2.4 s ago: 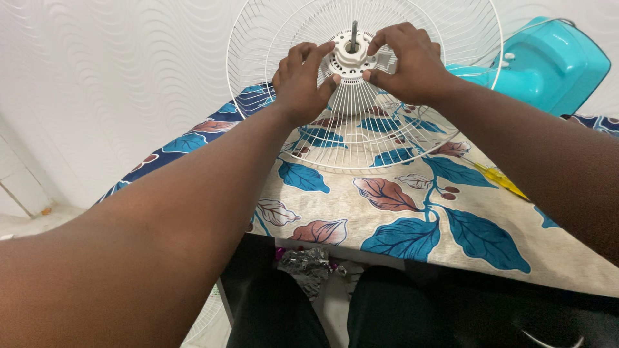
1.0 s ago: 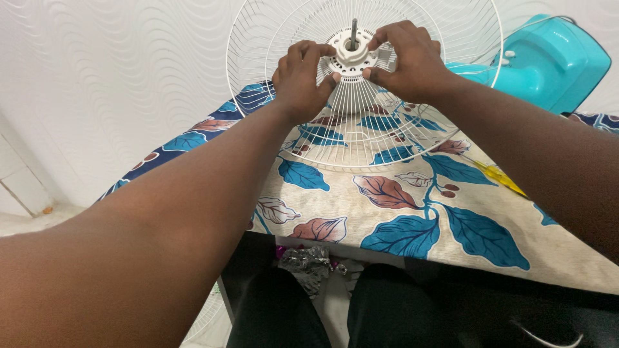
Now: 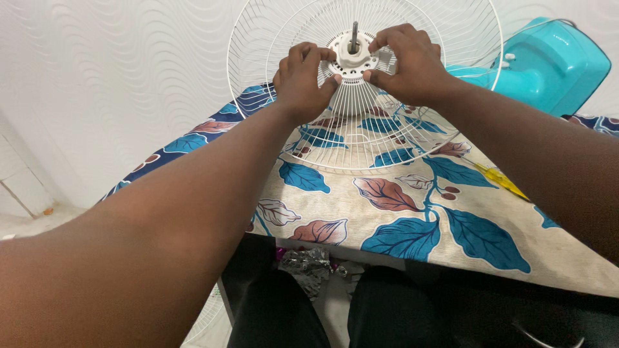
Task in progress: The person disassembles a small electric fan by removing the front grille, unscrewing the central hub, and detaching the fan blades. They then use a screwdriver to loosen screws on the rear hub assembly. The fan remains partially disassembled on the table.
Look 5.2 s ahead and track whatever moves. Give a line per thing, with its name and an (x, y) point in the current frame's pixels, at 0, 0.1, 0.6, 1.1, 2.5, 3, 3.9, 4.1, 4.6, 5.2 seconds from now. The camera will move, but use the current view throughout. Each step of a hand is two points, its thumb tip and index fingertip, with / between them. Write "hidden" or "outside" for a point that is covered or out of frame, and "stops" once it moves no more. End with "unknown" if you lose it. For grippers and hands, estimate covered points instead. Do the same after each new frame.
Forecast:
white wire fan grille: (357, 68) (357, 68) (357, 68) (355, 69) (356, 80) (357, 92) (357, 110) (358, 110) (354, 115) (381, 128)
white plastic lock nut: (353, 50) (353, 51) (358, 52) (355, 38) (357, 57) (356, 70) (358, 87) (360, 88) (377, 85) (473, 88)
left hand: (338, 82)/(330, 56) (341, 81)/(332, 57) (348, 62)/(339, 67) (343, 49)/(337, 60) (337, 52)/(333, 60) (335, 63)/(331, 79) (337, 76)/(331, 91) (339, 78)/(333, 91) (351, 71)/(346, 86) (417, 70)/(408, 86)
right hand: (368, 82)/(375, 53) (367, 80)/(374, 56) (366, 79)/(376, 50) (363, 82)/(373, 54) (362, 92)/(372, 55) (360, 105)/(369, 71) (359, 117)/(369, 81) (357, 114)/(368, 76) (366, 110)/(381, 72) (433, 104)/(457, 71)

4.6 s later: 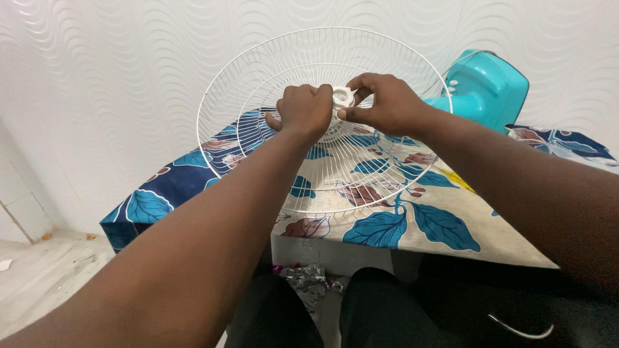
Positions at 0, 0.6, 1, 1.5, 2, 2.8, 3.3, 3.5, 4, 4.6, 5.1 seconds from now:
white wire fan grille: (322, 118) (334, 121) (365, 127) (365, 127) (365, 127) (365, 127) (365, 127) (365, 127) (327, 237) (340, 222) (320, 194)
white plastic lock nut: (342, 97) (402, 94) (463, 85) (535, 100) (575, 142) (596, 150) (543, 170) stops
left hand: (327, 89)/(325, 102) (379, 86)/(375, 100) (439, 74)/(433, 81) (509, 89)/(498, 93) (542, 150)/(523, 134) (554, 131)/(554, 128) (553, 115)/(551, 118) (525, 88)/(524, 94) (491, 81)/(494, 95) (481, 90)/(470, 108) (411, 107)/(394, 108)
right hand: (341, 120)/(353, 89) (392, 112)/(411, 86) (444, 105)/(467, 78) (510, 118)/(530, 102) (555, 155)/(567, 149) (570, 168)/(607, 173) (559, 154)/(586, 147) (489, 151)/(485, 161) (435, 170)/(424, 172) (427, 152)/(421, 163) (430, 135)/(422, 141)

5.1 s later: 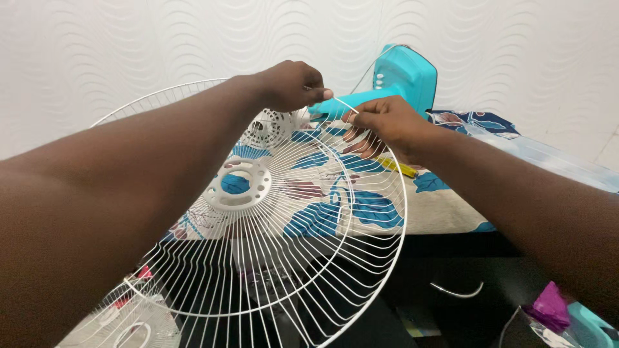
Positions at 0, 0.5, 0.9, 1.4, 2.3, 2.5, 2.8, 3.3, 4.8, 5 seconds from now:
white wire fan grille: (237, 186) (247, 176) (259, 147) (267, 126) (334, 100) (358, 98) (400, 98) (457, 101) (523, 86) (524, 70)
turquoise fan body with white motor: (348, 104) (348, 104) (348, 104) (348, 104) (348, 104) (348, 104) (348, 104) (348, 104) (420, 91) (410, 81)
left hand: (330, 94)/(317, 97) (243, 75)/(242, 74) (186, 79)/(187, 80) (141, 86)/(165, 95) (222, 65)/(230, 63) (245, 67)/(251, 60) (287, 70)/(297, 41) (342, 66)/(347, 44) (374, 124)/(388, 92) (362, 112)/(378, 69)
right hand: (349, 119)/(344, 126) (352, 105)/(347, 109) (365, 93)/(360, 95) (378, 76)/(375, 79) (463, 55)/(452, 62) (485, 58)/(477, 52) (531, 64)/(527, 38) (596, 76)/(592, 53) outside outside

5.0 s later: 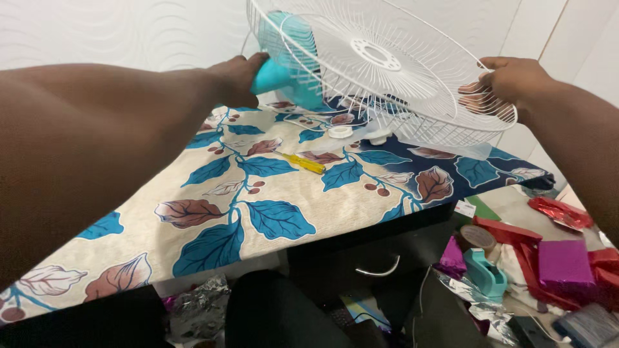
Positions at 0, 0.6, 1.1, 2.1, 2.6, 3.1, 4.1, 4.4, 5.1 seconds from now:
white wire fan grille: (376, 58) (362, 59) (372, 93) (373, 113) (218, 147) stops
turquoise fan body with white motor: (263, 77) (228, 65) (223, 77) (228, 90) (214, 94) (200, 99) (200, 99) (203, 96) (204, 95)
yellow screwdriver: (303, 162) (303, 162) (303, 162) (303, 162) (303, 162) (303, 162) (301, 167) (262, 161) (218, 143)
left hand: (255, 108)/(265, 61) (213, 97)/(236, 42) (210, 110)/(228, 51) (214, 120)/(230, 70) (197, 123)/(196, 79) (129, 133)/(128, 91) (12, 116)/(23, 121) (17, 120)/(32, 121) (36, 117)/(34, 137)
right hand: (484, 78)/(479, 65) (495, 77)/(483, 73) (498, 95)/(492, 89) (461, 94)/(486, 95) (392, 76)/(415, 72) (271, 103)/(274, 97) (263, 152)/(259, 148) (222, 138)/(213, 134) (193, 88)/(198, 110)

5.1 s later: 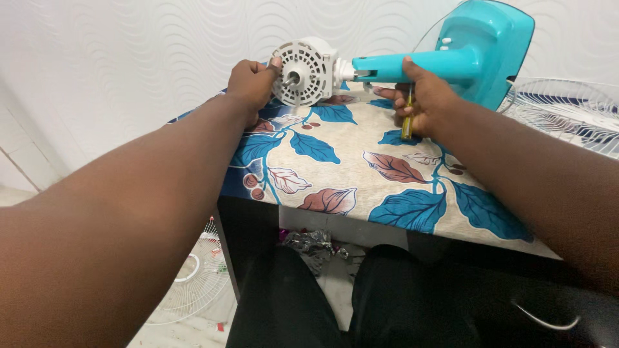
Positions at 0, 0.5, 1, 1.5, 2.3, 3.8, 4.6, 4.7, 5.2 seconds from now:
yellow screwdriver: (408, 118) (404, 119) (403, 122) (396, 119) (387, 125) (385, 126) (388, 129) (389, 129) (383, 121)
left hand: (279, 59)/(269, 76) (279, 50)/(274, 71) (277, 47)/(274, 68) (273, 51)/(269, 68) (270, 42)/(268, 64) (308, 105)/(274, 38) (304, 103)/(268, 36) (305, 102)/(272, 39) (310, 104)/(283, 51)
right hand: (405, 58)/(397, 81) (408, 57)/(392, 82) (408, 58)/(391, 80) (392, 86)/(383, 89) (375, 86)/(367, 91) (369, 86)/(360, 93) (374, 93)/(368, 98) (375, 93)/(368, 97) (374, 92)/(377, 87)

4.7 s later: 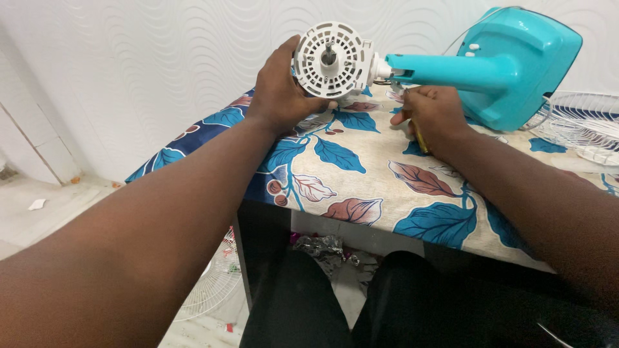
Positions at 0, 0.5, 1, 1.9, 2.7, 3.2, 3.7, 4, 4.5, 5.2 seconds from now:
yellow screwdriver: (420, 136) (415, 128) (400, 121) (376, 108) (350, 16) (373, 14) (383, 6) (380, 9) (372, 17) (339, 36)
left hand: (332, 106)/(302, 40) (337, 107)/(313, 52) (336, 105)/(300, 48) (336, 106)/(302, 48) (335, 104)/(303, 48) (336, 107)/(306, 51) (335, 105)/(305, 48) (334, 103)/(306, 45) (334, 105)/(304, 48) (332, 105)/(299, 51)
right hand: (405, 98)/(398, 102) (404, 97)/(407, 91) (391, 84)/(410, 72) (372, 114)/(375, 96) (335, 42)/(340, 31) (352, 39)/(357, 33) (363, 23)/(364, 24) (359, 25)/(360, 24) (347, 37)/(354, 33) (329, 55)/(339, 47)

